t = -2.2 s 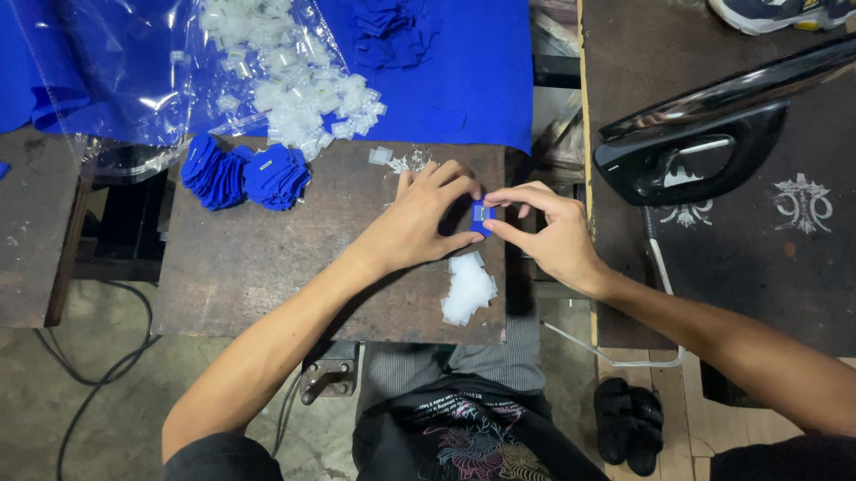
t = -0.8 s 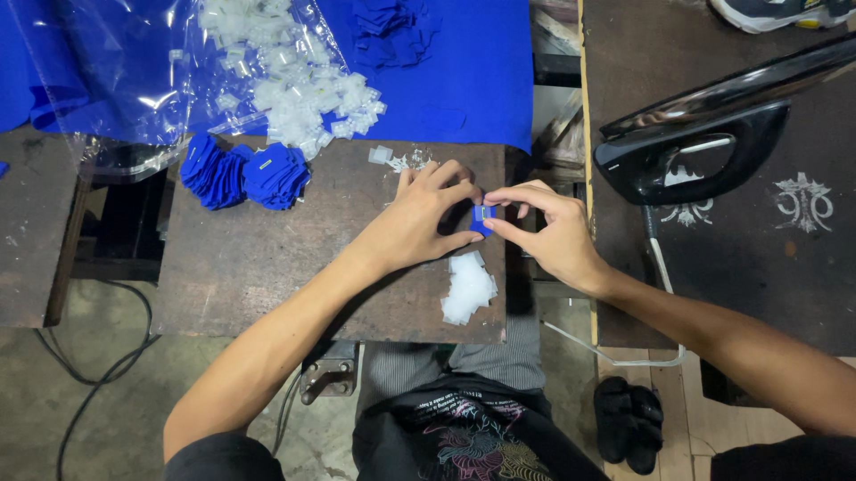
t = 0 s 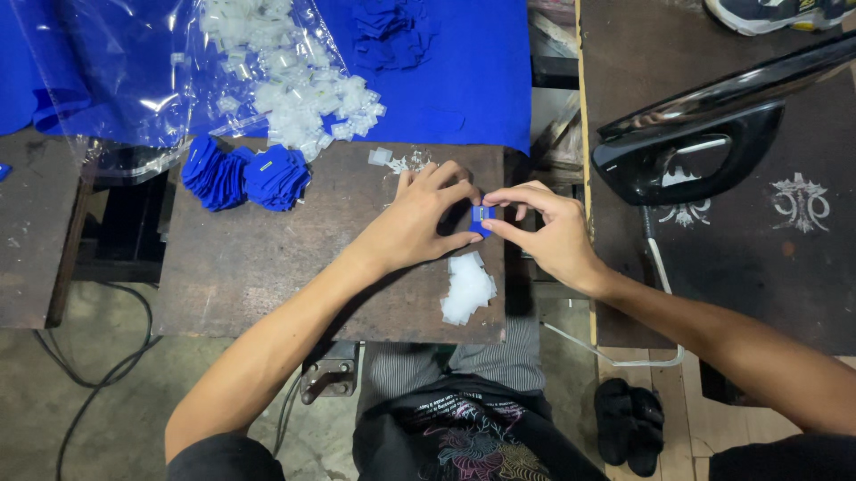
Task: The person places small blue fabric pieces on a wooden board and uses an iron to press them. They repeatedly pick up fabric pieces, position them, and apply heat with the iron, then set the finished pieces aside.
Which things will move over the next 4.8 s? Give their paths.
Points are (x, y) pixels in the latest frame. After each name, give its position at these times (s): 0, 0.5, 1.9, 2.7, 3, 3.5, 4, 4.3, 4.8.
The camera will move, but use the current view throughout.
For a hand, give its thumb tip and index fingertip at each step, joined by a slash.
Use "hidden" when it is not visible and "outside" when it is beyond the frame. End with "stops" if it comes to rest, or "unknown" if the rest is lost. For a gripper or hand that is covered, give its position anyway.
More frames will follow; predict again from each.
black electric iron: (709, 132) (709, 132) (712, 107) (582, 215) stops
left hand: (475, 243)/(472, 208) (475, 242)/(473, 204) (474, 248)/(460, 156) (477, 252)/(437, 172) (476, 251)/(435, 178) (477, 252)/(436, 178) (477, 252)/(434, 180) (476, 252)/(436, 172) (477, 252)/(436, 179)
right hand: (487, 222)/(487, 199) (489, 226)/(490, 197) (759, 75)/(779, 65) (563, 219)/(549, 173) (553, 222)/(546, 184) (558, 220)/(551, 188) (561, 220)/(549, 182) stops

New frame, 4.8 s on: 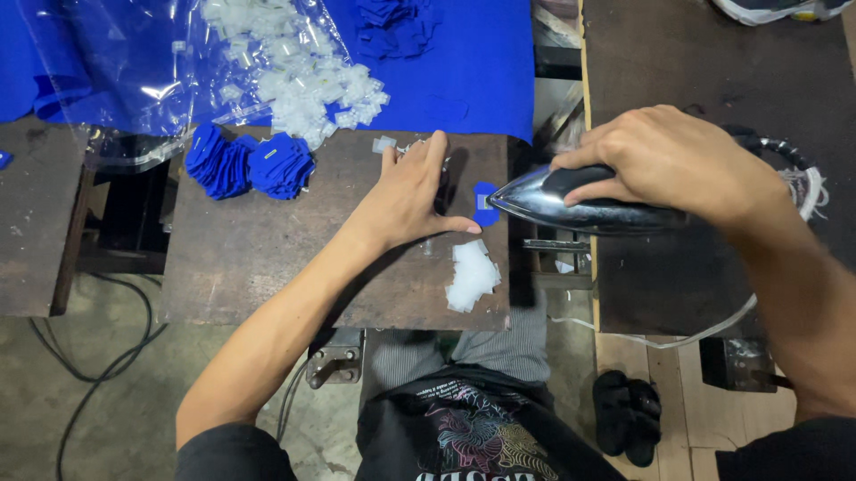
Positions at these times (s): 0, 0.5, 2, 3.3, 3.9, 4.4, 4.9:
black electric iron: (590, 199) (586, 197) (590, 198) (690, 95) (704, 115) stops
small blue fabric piece: (486, 204) (486, 204) (486, 204) (486, 204) (487, 204) (505, 196) (514, 198)
small clear transfer label: (484, 202) (484, 202) (484, 202) (484, 202) (487, 201) (503, 193) (512, 194)
left hand: (483, 239)/(443, 166) (483, 238)/(443, 165) (482, 239)/(442, 171) (482, 237)/(464, 180) (480, 223)/(476, 210) (491, 211)/(480, 215) (507, 213)/(512, 158)
right hand: (566, 206)/(556, 166) (564, 205)/(556, 165) (566, 203)/(557, 171) (738, 85)/(769, 80) (797, 179)/outside (525, 185)/(513, 160) (515, 201)/(528, 158)

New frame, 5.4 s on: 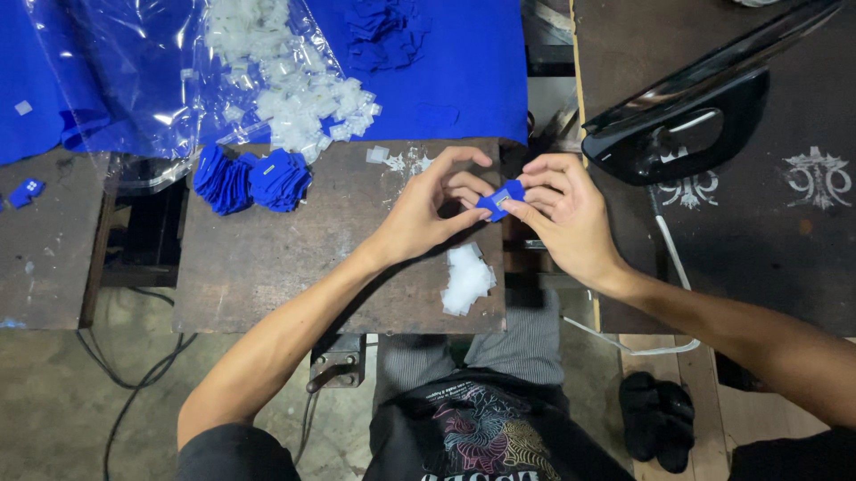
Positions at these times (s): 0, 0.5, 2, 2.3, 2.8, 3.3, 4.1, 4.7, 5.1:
small blue fabric piece: (502, 202) (491, 201) (261, 176) stops
small blue fabric piece: (437, 114) (437, 114) (437, 114) (437, 114) (437, 114) (433, 114) (484, 187) (478, 208) (478, 209)
left hand: (488, 216)/(491, 159) (484, 214)/(486, 154) (254, 162)/(252, 157) (261, 143)/(248, 161) (407, 127)/(424, 108) (427, 120)/(432, 110) (482, 200)/(485, 192) (471, 196)/(475, 184) (465, 195)/(469, 189)
right hand: (509, 201)/(529, 167) (499, 208)/(498, 195) (491, 255)/(479, 247) (494, 249)/(484, 240) (508, 233)/(487, 217) (508, 238)/(485, 215) (504, 205)/(487, 196) (495, 206)/(482, 206) (490, 219)/(478, 213)

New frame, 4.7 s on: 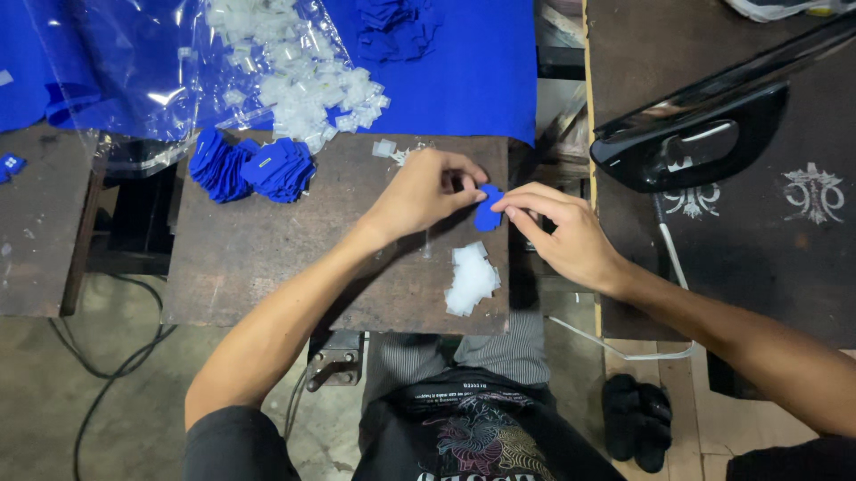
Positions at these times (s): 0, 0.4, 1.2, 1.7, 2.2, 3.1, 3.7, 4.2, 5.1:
small clear transfer label: hidden hidden hidden hidden hidden hidden hidden (469, 165) (510, 208)
left hand: (480, 196)/(485, 184) (474, 195)/(478, 189) (475, 186)/(478, 171) (308, 94)/(316, 96) (317, 88)/(313, 77) (344, 106)/(342, 108) (330, 94)/(329, 96) (449, 158)/(469, 159) (505, 205)/(518, 196)
right hand: (508, 207)/(494, 207) (500, 220)/(488, 214) (504, 222)/(491, 216) (525, 211)/(505, 182) (532, 221)/(507, 189) (530, 222)/(508, 187) (530, 221)/(509, 187) (531, 196)/(517, 173) (520, 208)/(522, 188)

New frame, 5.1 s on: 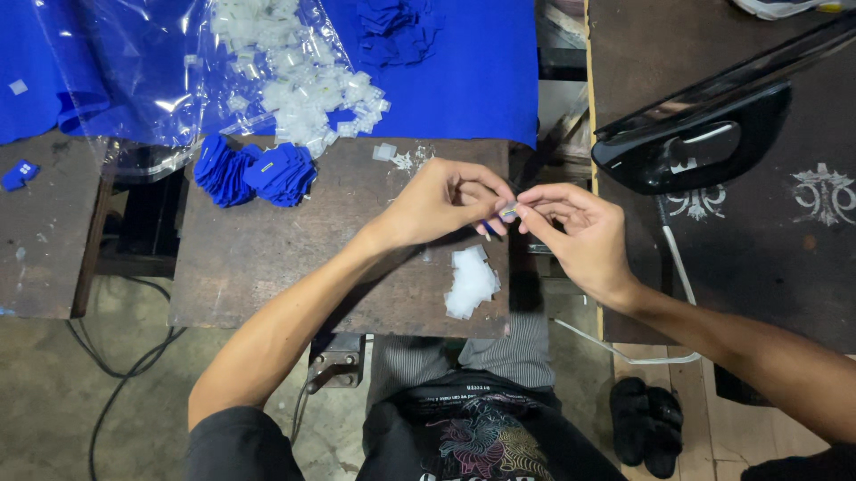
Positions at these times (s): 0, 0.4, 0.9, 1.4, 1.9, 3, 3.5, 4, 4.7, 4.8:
small clear transfer label: (508, 212) (509, 213) (504, 206) (499, 204) (492, 204) (495, 217) (490, 213) stops
left hand: (503, 210)/(516, 200) (498, 215)/(509, 205) (493, 215)/(503, 197) (482, 215)/(495, 197) (478, 211)/(490, 196) (488, 231)/(484, 187) (485, 237)/(485, 192) stops
right hand: (518, 212)/(520, 193) (517, 212)/(522, 200) (503, 216)/(508, 207) (507, 209)/(505, 201) (501, 210)/(500, 204) (496, 221)/(496, 210) (491, 221)/(488, 210) stops

